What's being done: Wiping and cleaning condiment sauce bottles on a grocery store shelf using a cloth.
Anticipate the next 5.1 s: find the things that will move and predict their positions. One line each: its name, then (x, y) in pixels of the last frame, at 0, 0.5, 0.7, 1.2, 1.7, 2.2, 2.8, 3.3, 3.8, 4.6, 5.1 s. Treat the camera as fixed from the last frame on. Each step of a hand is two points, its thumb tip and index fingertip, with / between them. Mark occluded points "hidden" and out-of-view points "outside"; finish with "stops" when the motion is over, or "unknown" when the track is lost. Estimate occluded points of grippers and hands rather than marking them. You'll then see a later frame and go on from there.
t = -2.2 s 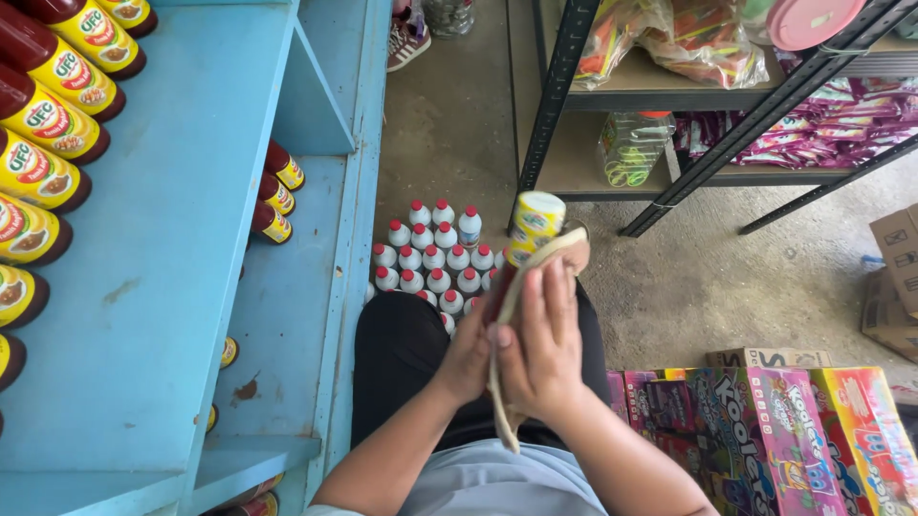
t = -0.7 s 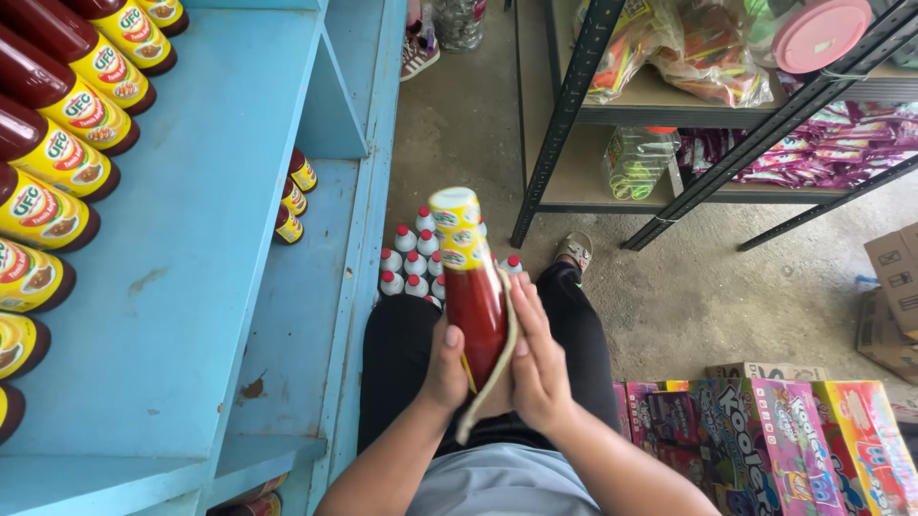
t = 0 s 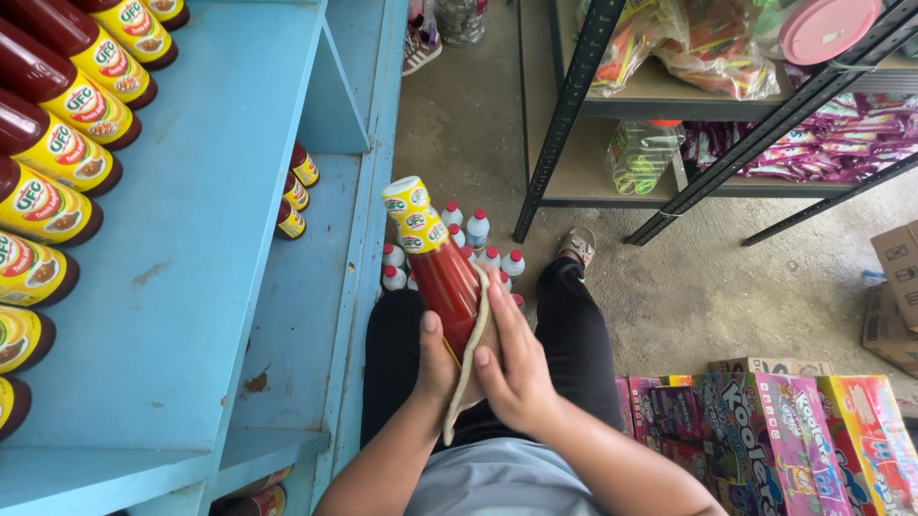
red ketchup bottle with yellow label: (446, 284) (458, 277) (455, 274) (469, 297) (481, 306) (520, 322) (493, 311) (494, 313) (505, 320) (472, 320) (436, 298)
beige-brown cloth: (472, 351) (477, 353) (479, 348) (496, 340) (493, 370) (528, 343) (505, 374) (507, 363) (473, 319) (496, 378) (483, 370)
left hand: (425, 321)/(486, 280) (427, 311)/(437, 267) (444, 323)/(437, 273) (469, 354)/(484, 287) (449, 349)/(491, 303) (498, 368)/(513, 333) (458, 322)/(510, 299) (458, 318)/(499, 282) (480, 327)/(488, 309) (448, 350)/(454, 283) (408, 339)/(437, 275)
right hand: (480, 347)/(498, 283) (485, 334)/(498, 283) (480, 344)/(502, 287) (480, 326)/(509, 251) (500, 318)/(510, 243) (561, 283)/(598, 222) (532, 307)/(545, 223) (533, 299)/(537, 211) (528, 257)/(542, 185) (515, 325)/(506, 241) (497, 326)/(478, 279)

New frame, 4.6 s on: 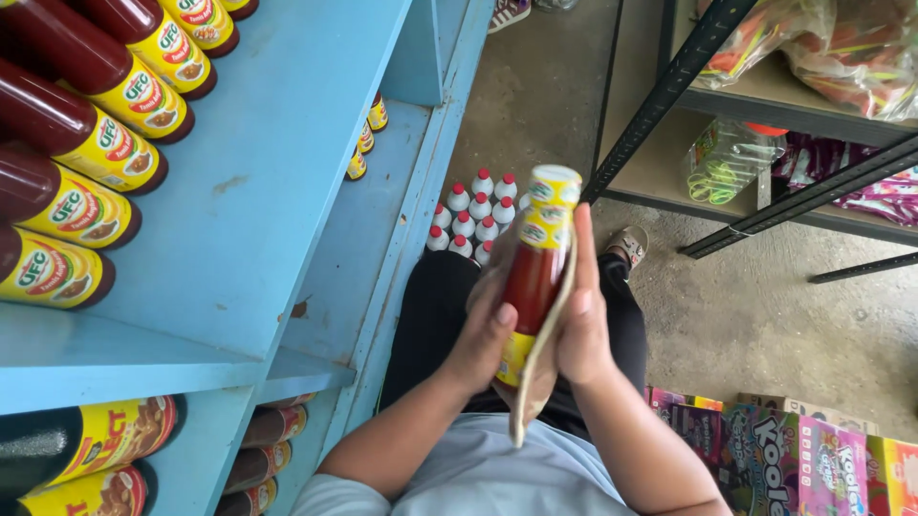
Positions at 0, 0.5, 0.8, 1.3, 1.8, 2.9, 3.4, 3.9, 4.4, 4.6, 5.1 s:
red ketchup bottle with yellow label: (532, 282) (495, 255) (524, 245) (494, 239) (486, 223) (488, 221) (494, 257) (492, 224) (471, 279) (468, 285) (406, 260)
beige-brown cloth: (545, 344) (526, 336) (533, 335) (536, 320) (512, 359) (498, 336) (497, 331) (505, 332) (490, 330) (481, 335) (486, 322)
left hand: (506, 305)/(516, 244) (466, 286)/(499, 232) (500, 272)/(494, 225) (469, 273)/(517, 208) (522, 265)/(480, 192) (517, 272)/(471, 183) (525, 263)/(460, 213) (523, 249)/(450, 198) (475, 324)/(438, 250) (464, 360)/(422, 248) (475, 347)/(480, 312)
right hand: (585, 293)/(580, 211) (553, 295)/(538, 246) (571, 311)/(553, 256) (529, 360)/(545, 276) (595, 293)/(514, 275) (567, 279)/(520, 260) (573, 256)/(504, 256) (529, 303)/(518, 253) (449, 276)/(451, 216) (433, 268)/(444, 245) (309, 219)/(324, 191)

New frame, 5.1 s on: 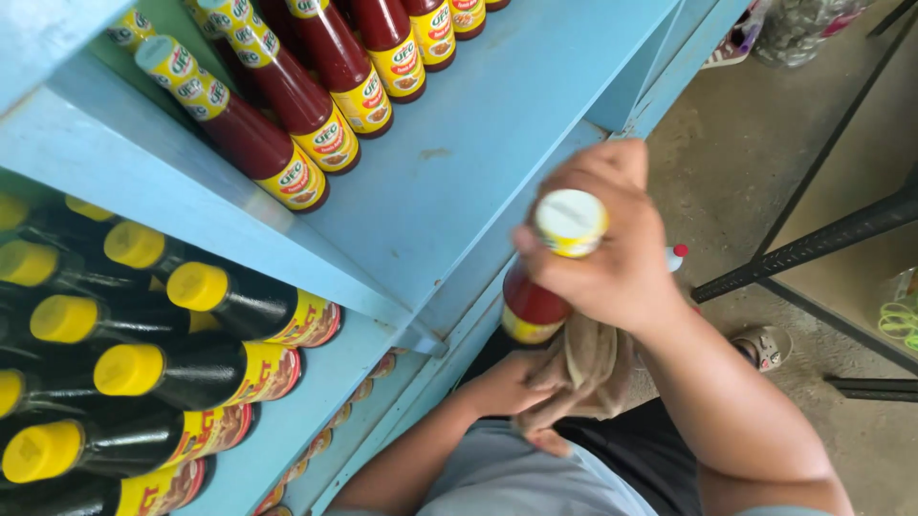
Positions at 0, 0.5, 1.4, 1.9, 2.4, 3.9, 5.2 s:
red ketchup bottle with yellow label: (542, 287) (402, 144) (284, 187) (320, 215) stops
beige-brown cloth: (585, 370) (528, 397) (509, 396) (512, 391) (573, 395) (671, 296) (619, 367)
red ketchup bottle with yellow label: (509, 174) (509, 174) (509, 174) (509, 174) (509, 174) (509, 174) (534, 247)
left hand: (567, 389)/(580, 357) (536, 429)/(544, 408) (533, 406)/(536, 395) (538, 390)/(537, 385) (616, 382)/(617, 374) (634, 316)/(646, 305) (546, 240)/(533, 234)
right hand: (522, 237)/(545, 218) (339, 90)/(363, 68) (209, 141)/(212, 79) unknown

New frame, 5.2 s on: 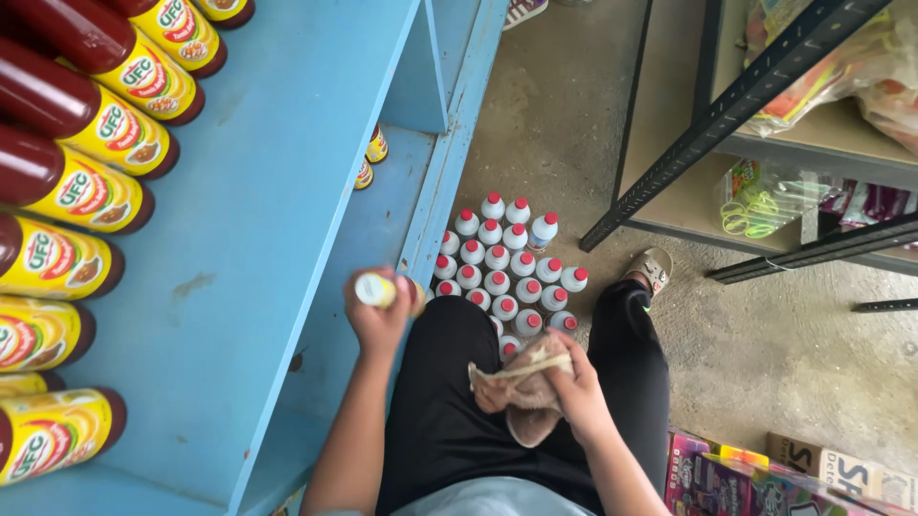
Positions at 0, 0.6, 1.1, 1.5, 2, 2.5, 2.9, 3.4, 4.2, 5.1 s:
beige-brown cloth: (525, 387) (475, 385) (488, 413) (485, 415) (469, 420) (471, 432) (521, 392) (533, 391) (530, 394) (529, 380)
red ketchup bottle with yellow label: (390, 294) (461, 375) (469, 388) (471, 382) hidden hidden hidden hidden hidden hidden
left hand: (403, 278)/(387, 276) (498, 400)/(482, 359) (498, 407)/(488, 367) (492, 413)/(481, 370) (484, 410)/(479, 379) (494, 421)/(486, 385) (485, 411)/(476, 378) (484, 415)/(478, 388) (481, 407)/(478, 380) (486, 404)/(482, 379)
right hand: (544, 366)/(545, 334) (468, 384)/(475, 347) (477, 386)/(469, 349) (472, 364)/(473, 350) (442, 377)/(462, 364) (445, 417)/(458, 387) (437, 409)/(453, 381) (434, 416)/(460, 393) (424, 404)/(457, 388) (424, 402)/(458, 390)

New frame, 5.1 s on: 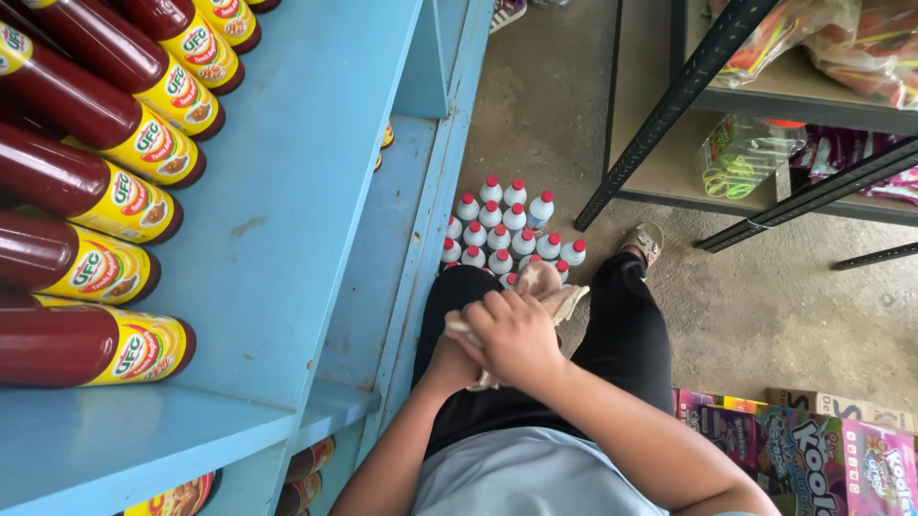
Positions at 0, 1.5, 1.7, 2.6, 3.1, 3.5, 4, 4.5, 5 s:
beige-brown cloth: (542, 301) (565, 364) (601, 368) (743, 355) (676, 402) (621, 318) (597, 316) (593, 323) (618, 327)
red ketchup bottle with yellow label: hidden (509, 374) (539, 418) (568, 376) (562, 441) (546, 340) (544, 335) (579, 369) (558, 387)
left hand: (504, 352)/(498, 329) (489, 423)/(511, 374) (496, 473)/(546, 464) (563, 432)/(580, 354) (535, 487)/(572, 454) (534, 394)/(534, 326) (545, 381)/(521, 329) (572, 432)/(581, 381) (542, 442)/(584, 425)
right hand: (452, 330)/(480, 318) (545, 323)/(558, 298) (577, 365)/(580, 333) (643, 415)/(671, 345) (637, 422)/(631, 368) (593, 308)/(613, 279) (570, 299)/(607, 258) (632, 318)/(610, 244) (592, 306)/(614, 221)

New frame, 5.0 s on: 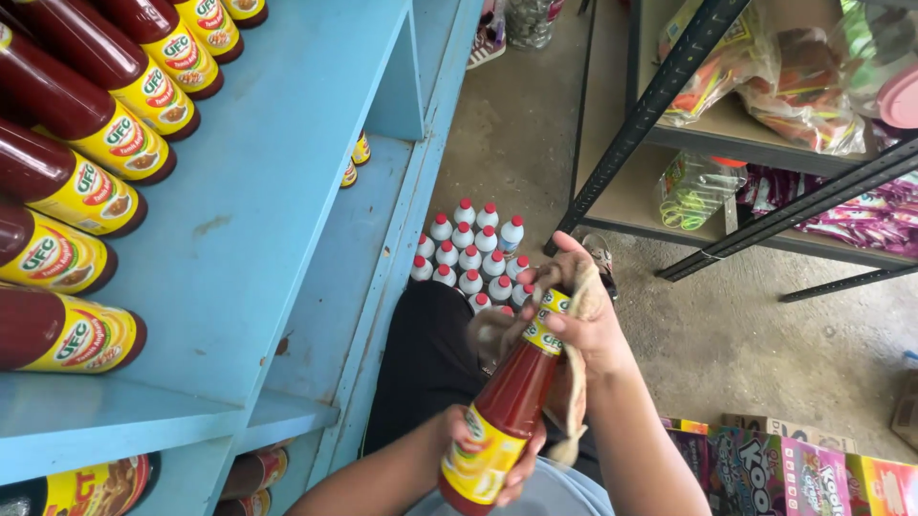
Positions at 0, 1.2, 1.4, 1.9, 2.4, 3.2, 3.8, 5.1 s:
beige-brown cloth: (571, 337) (528, 370) (520, 371) (534, 308) (458, 363) (490, 357) (549, 327) (562, 321)
red ketchup bottle with yellow label: (515, 396) (475, 364) (469, 413) (494, 373) (503, 402) (521, 411) (518, 371) (521, 389)
left hand: (495, 448)/(539, 434) (465, 405)/(455, 349) (458, 460)/(477, 404) (510, 416)/(507, 348) (450, 439)/(528, 445) (473, 441)/(544, 453) (520, 424)/(516, 364) (498, 431)/(537, 427)
right hand: (545, 316)/(570, 236) (515, 314)/(529, 298) (491, 351)/(497, 320) (493, 355)/(499, 319) (547, 359)/(521, 252) (573, 349)/(576, 269) (563, 299)/(586, 274) (559, 301)/(574, 277)

